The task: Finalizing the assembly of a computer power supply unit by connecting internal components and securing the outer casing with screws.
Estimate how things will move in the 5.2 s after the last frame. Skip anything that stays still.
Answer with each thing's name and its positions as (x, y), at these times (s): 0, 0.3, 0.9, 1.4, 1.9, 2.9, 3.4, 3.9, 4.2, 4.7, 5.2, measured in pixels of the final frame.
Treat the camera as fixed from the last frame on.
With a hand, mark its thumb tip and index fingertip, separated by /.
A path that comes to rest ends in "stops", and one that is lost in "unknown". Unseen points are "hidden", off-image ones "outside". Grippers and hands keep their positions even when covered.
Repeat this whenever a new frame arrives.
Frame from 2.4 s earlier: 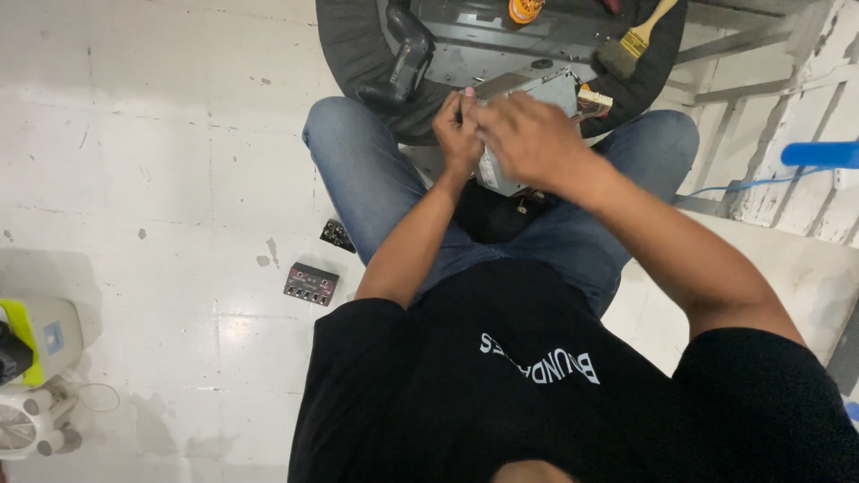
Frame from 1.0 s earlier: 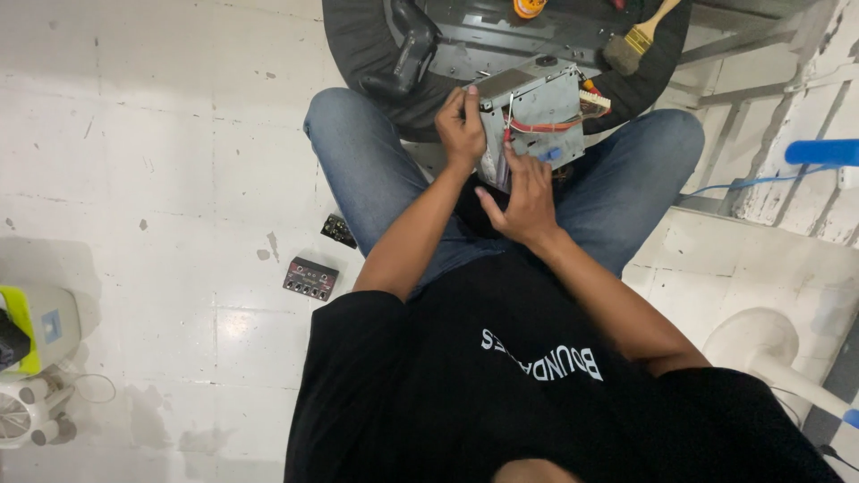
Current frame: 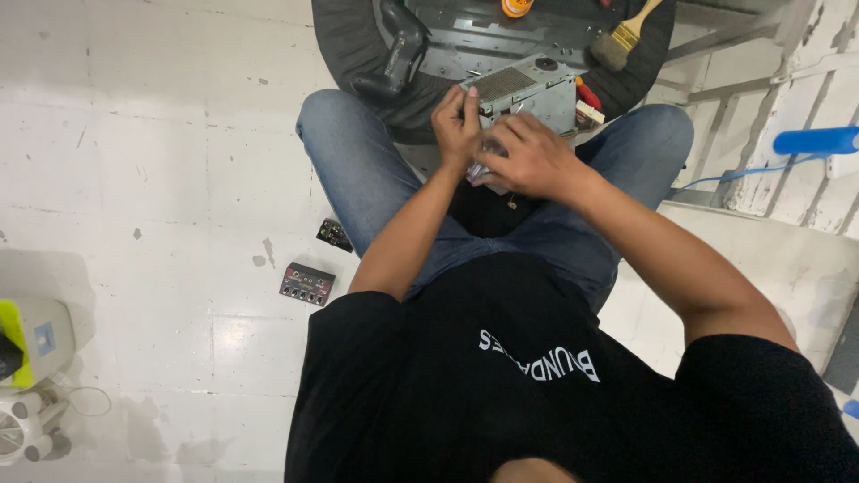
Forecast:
power supply chassis with circuit board and wires: (514, 98) (510, 98) (514, 121) (506, 114) (518, 138) (512, 136) (512, 134) (519, 134) stops
gray metal power supply cover: (542, 118) (538, 111) (526, 140) (521, 131) (523, 134) (517, 127) (515, 128) (522, 125) (522, 126) (522, 126) (526, 133)
red-handled screwdriver: (491, 140) (478, 141) (475, 68) (506, 79) (523, 85) (520, 87) (524, 104) (516, 125) (515, 125) (510, 146) (497, 163)
left hand: (472, 91)/(470, 117) (466, 90)/(469, 116) (466, 87)/(465, 114) (458, 83)/(469, 102) (474, 86)/(474, 107) (473, 73)/(482, 91) (471, 73)/(476, 98) (471, 75)/(469, 102) (470, 76)/(466, 103) (470, 81)/(466, 107) (472, 87)/(481, 96)
right hand: (471, 184)/(480, 149) (477, 167)/(482, 155) (473, 64)/(466, 58) (503, 38)/(503, 27) (525, 100)/(533, 51) (516, 95)/(550, 64) (520, 111)/(564, 95) (519, 134)/(555, 144) (519, 135)/(551, 144) (510, 156)/(528, 171) (476, 162)/(485, 172)

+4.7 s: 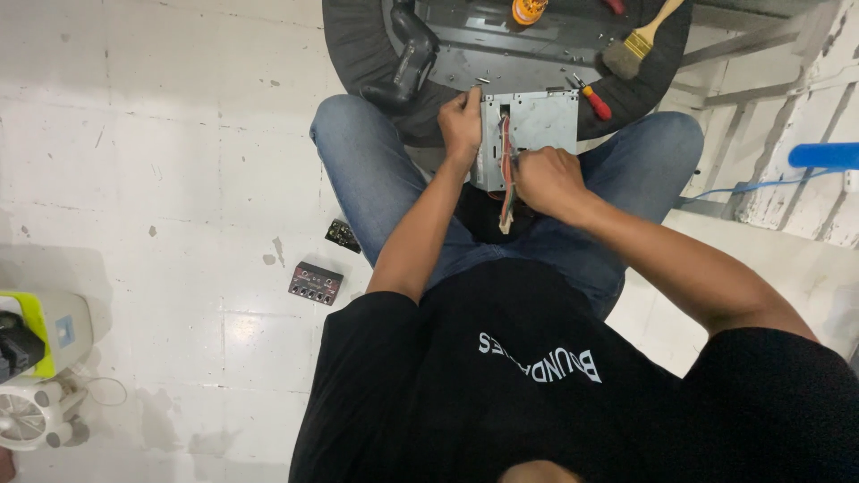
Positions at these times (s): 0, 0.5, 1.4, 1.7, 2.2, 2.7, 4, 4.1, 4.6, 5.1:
power supply chassis with circuit board and wires: (523, 145) (527, 147) (517, 154) (520, 151) (525, 142) (526, 107) (525, 97) (527, 98) (536, 110) (535, 109)
gray metal power supply cover: (528, 137) (532, 141) (520, 149) (523, 148) (527, 129) (524, 76) (519, 78) (522, 77) (536, 75) (536, 69)
red-handled screwdriver: (514, 157) (500, 175) (533, 150) (538, 147) (605, 90) (595, 125) hidden hidden hidden hidden
left hand: (476, 91)/(471, 117) (478, 96)/(487, 104) (472, 97)/(477, 113) (475, 98)/(484, 112) (483, 74)/(490, 87) (469, 21)/(477, 40) (474, 54)/(457, 71) (487, 56)/(462, 70) (509, 61)/(458, 73) (509, 56)/(455, 73)
right hand: (514, 167)/(532, 182) (480, 174)/(489, 183) (514, 178)/(528, 138) (524, 152)/(523, 134) (587, 90)/(577, 104) (583, 116)/(572, 131) (563, 61)/(551, 86) (563, 60)/(552, 85) (580, 52)/(560, 81) (584, 66)/(568, 98)

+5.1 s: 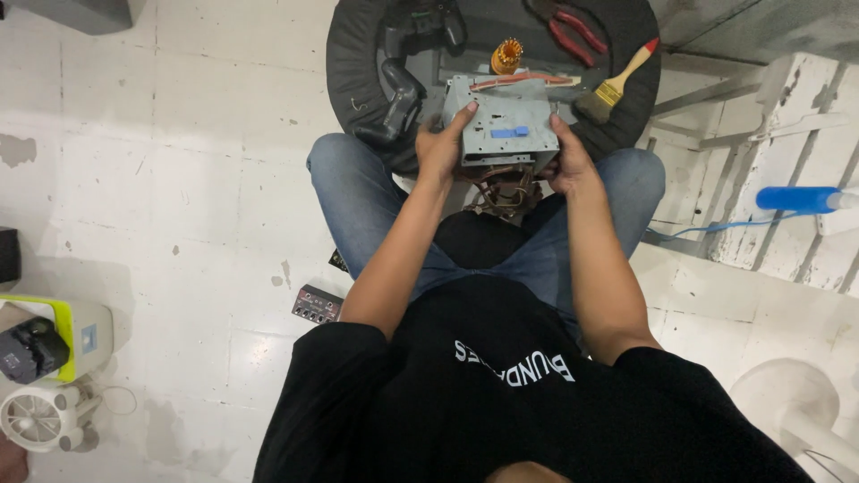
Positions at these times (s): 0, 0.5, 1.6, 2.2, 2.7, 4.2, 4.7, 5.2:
power supply chassis with circuit board and wires: (503, 150) (484, 130) stops
gray metal power supply cover: (507, 115) (504, 97) (560, 81) (610, 57) (610, 53) (554, 79) (538, 96) (536, 98)
red-handled screwdriver: hidden hidden hidden hidden hidden (593, 136) (575, 152) (576, 153)
left hand: (476, 105)/(437, 118) (446, 79)/(461, 94) (533, 70)/(500, 33) (500, 73)/(498, 40) (443, 82)/(438, 77) (538, 87)/(528, 59) (511, 93)/(504, 73) (508, 96)/(507, 78)
right hand: (551, 113)/(541, 141) (564, 89)/(542, 123) (630, 89)/(562, 87) (638, 92)/(585, 78) (634, 91)/(580, 85) (527, 150)/(601, 86) (513, 161)/(581, 111) (520, 166)/(579, 113)

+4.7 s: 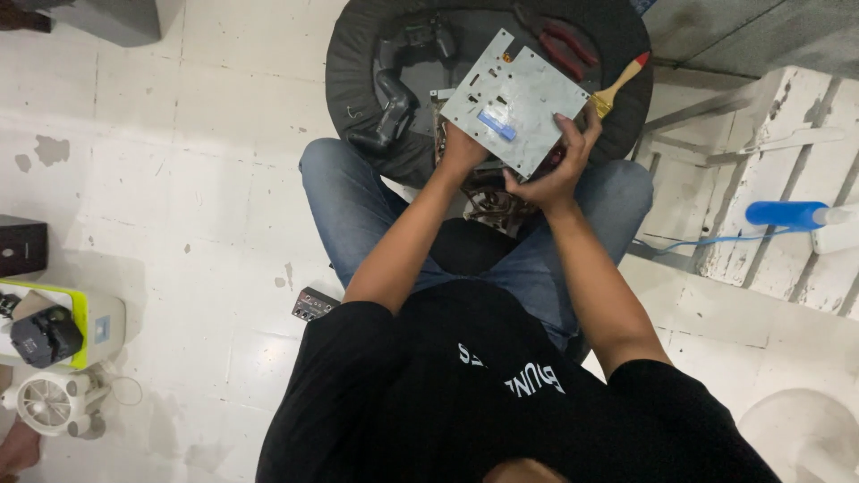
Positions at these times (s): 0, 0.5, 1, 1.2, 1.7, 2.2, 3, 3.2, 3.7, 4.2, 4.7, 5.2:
gray metal power supply cover: (515, 103) (516, 104) (511, 108) (507, 110) (511, 120) (518, 127) (512, 135) (511, 139) (542, 149) stops
red-handled screwdriver: (553, 158) (554, 159) (547, 163) (543, 164) (538, 177) (539, 188) (581, 134) (558, 168) (544, 181) (543, 182) (541, 199) (538, 200)
left hand: (496, 102)/(491, 82) (493, 104)/(493, 87) (488, 114)/(493, 99) (482, 130)/(487, 116) (469, 114)/(476, 125) (473, 111)/(464, 119) (472, 122)/(474, 126) (476, 124)/(472, 129) (517, 149)/(514, 131) (524, 149)/(521, 133) (522, 158)/(521, 150) (526, 171)/(522, 163)
right hand: (493, 166)/(558, 118) (499, 171)/(557, 121) (487, 170)/(552, 126) (486, 167)/(548, 131) (488, 177)/(542, 144) (487, 193)/(552, 148) (573, 141)/(582, 116) (555, 168)/(559, 148) (546, 189)/(544, 181) (549, 187)/(542, 185) (536, 190)/(526, 181) (538, 183)/(535, 205)

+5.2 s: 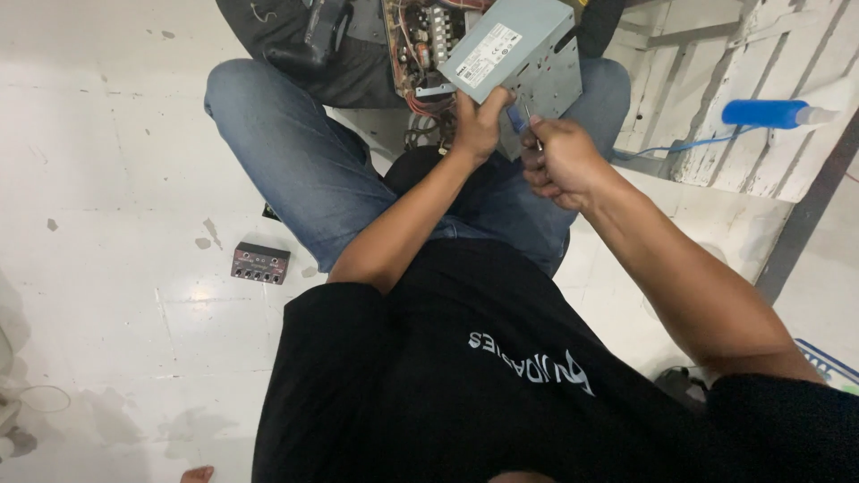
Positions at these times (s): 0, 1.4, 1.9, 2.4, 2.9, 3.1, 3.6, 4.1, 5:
power supply chassis with circuit board and wires: (425, 46) (425, 46) (425, 46) (425, 46) (425, 46) (425, 46) (425, 46) (449, 58) (454, 62)
gray metal power supply cover: (521, 67) (505, 71) (561, 20) outside outside stops
red-handled screwdriver: (536, 137) (576, 80) (601, 53) (631, 1) outside outside (511, 86) stops
left hand: (507, 94)/(501, 83) (499, 84)/(494, 60) outside/(557, 23) outside (429, 116)/(434, 96) (427, 113)/(430, 95) (394, 108)/(375, 73) (419, 101)/(382, 78) (416, 83)/(395, 75)
right hand: (533, 115)/(534, 144) (567, 85)/(564, 87) (578, 45)/(581, 43) outside outside outside (491, 81)/(507, 68) (488, 75)/(493, 73) (486, 76)/(500, 75)

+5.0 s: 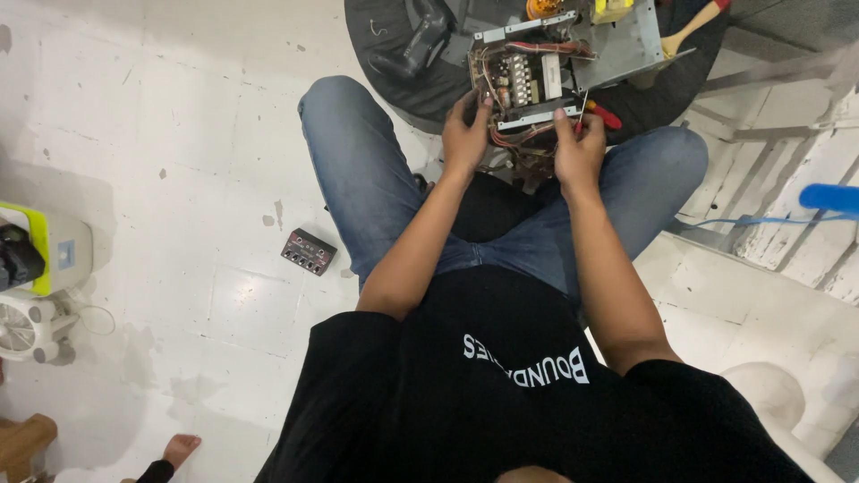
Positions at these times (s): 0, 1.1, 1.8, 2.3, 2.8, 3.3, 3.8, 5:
power supply chassis with circuit board and wires: (528, 76) (532, 82) (533, 93) (534, 92) (534, 92) (533, 92) (531, 87) (529, 75)
red-handled screwdriver: (580, 123) (603, 121) (603, 106) (604, 107) (603, 106) (604, 106) (611, 107) (607, 114)
left hand: (490, 99)/(474, 93) (471, 78)/(478, 64) (490, 81)/(475, 66) (503, 86)/(477, 69) (502, 96)/(477, 65) (503, 95)/(478, 66) (520, 83)/(497, 70) (534, 69)/(549, 33)
right hand: (557, 112)/(571, 116) (591, 118)/(585, 123) (587, 101)/(585, 104) (587, 99)/(584, 104) (587, 98)/(584, 101) (586, 97)/(584, 101) (594, 97)/(589, 105) (591, 102)/(586, 109)

